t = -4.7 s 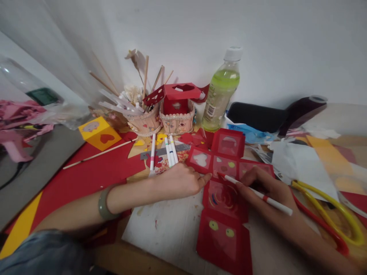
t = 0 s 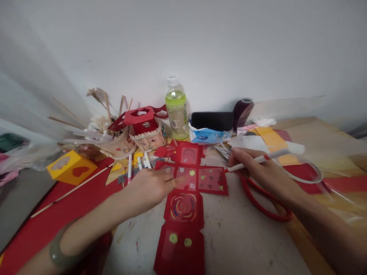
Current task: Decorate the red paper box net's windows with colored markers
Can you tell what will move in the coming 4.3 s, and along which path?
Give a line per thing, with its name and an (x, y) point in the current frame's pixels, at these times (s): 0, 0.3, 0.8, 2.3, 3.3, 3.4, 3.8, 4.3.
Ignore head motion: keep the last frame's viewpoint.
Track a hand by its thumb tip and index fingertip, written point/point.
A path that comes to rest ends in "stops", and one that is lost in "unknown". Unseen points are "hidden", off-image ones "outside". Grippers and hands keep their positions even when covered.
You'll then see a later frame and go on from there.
white marker with red tip: (255, 161) (263, 171) (257, 181) stops
left hand: (173, 181)/(185, 179) (190, 186)/(205, 184) (199, 191)/(211, 184) (197, 190)/(212, 182) stops
right hand: (231, 148)/(236, 170) (231, 162)/(241, 175) (232, 173)/(242, 181) stops

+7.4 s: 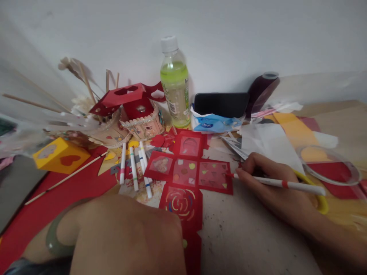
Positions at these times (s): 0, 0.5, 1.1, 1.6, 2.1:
red paper box net: (183, 189) (183, 189) (183, 189) (184, 187) (159, 177)
white marker with red tip: (274, 183) (276, 182) (257, 178) (253, 186) (264, 186)
right hand: (240, 169)/(252, 180) (237, 168)/(252, 180) (234, 169)/(227, 165) (230, 173)/(223, 170) (237, 170)/(229, 168)

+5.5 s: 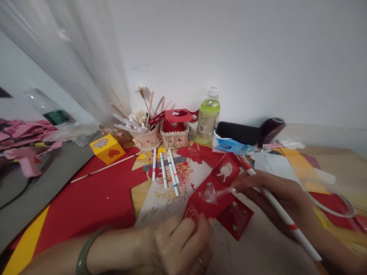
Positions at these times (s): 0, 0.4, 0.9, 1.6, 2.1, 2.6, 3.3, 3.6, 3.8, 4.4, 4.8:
red paper box net: (211, 200) (208, 198) (204, 198) (206, 210) (207, 211) (200, 215) (194, 209) (194, 208) (194, 206) (201, 197) (194, 201)
white marker with red tip: (276, 206) (254, 188) (306, 149) (345, 163) (305, 180) (255, 175) (285, 161) (252, 180) (242, 185) (251, 187) (282, 178)
small clear plastic film: (221, 193) (213, 185) (250, 135) hidden hidden hidden hidden hidden hidden hidden hidden
left hand: (210, 239)/(211, 228) (208, 238)/(208, 224) (199, 232)/(206, 221) (196, 224)/(202, 215) (198, 218)/(201, 210) (195, 202)/(197, 201) (190, 175)/(187, 175) (194, 175)/(190, 177) (198, 175)/(195, 176) (199, 174)/(199, 173) (191, 169)/(191, 170)
right hand: (240, 189)/(239, 192) (226, 175)/(222, 177) (273, 133)/(272, 133) (326, 156)/(321, 152) (276, 164)/(280, 162) (253, 169)/(249, 171) (264, 143)/(260, 145) (225, 171)/(224, 168) (222, 174)/(217, 172) (225, 169)/(224, 176) (259, 161)/(237, 168)

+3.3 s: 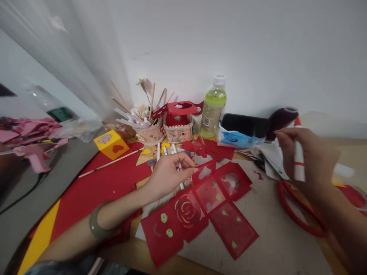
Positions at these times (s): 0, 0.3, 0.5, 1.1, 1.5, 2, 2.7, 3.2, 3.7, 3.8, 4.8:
red paper box net: (201, 203) (201, 203) (201, 200) (208, 192) (200, 196) stops
white marker with red tip: (299, 153) (263, 173) (252, 179) (261, 180) (297, 171) (253, 179) (251, 188) (257, 188) (276, 208) (275, 208) hidden
left hand: (195, 169)/(192, 169) (200, 169)/(196, 171) (204, 169)/(201, 171) (205, 168)/(205, 167) (196, 163)/(196, 165) (196, 166)/(197, 167) (195, 168)/(200, 163) (194, 171)/(201, 145) (215, 221)/(222, 164) (216, 224)/(224, 166) unknown
right hand: (276, 134)/(270, 136) (233, 164)/(232, 162) (229, 168)/(224, 166) (233, 163)/(232, 170) (271, 153)/(246, 161) (223, 175)/(232, 181) (224, 180)/(234, 187) (227, 179)/(240, 185) (240, 196)/(253, 206) (238, 197)/(252, 207) unknown

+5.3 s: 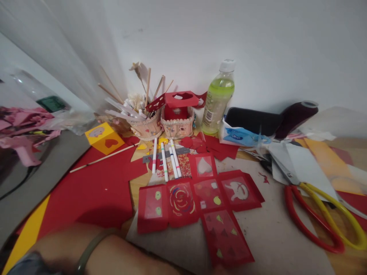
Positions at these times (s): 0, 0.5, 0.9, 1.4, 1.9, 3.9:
white marker with red tip: hidden (231, 223) (267, 191) (204, 149) (168, 152) (141, 157)
white marker with pink tip: (154, 155) (154, 155) (154, 155) (154, 155) hidden (293, 177)

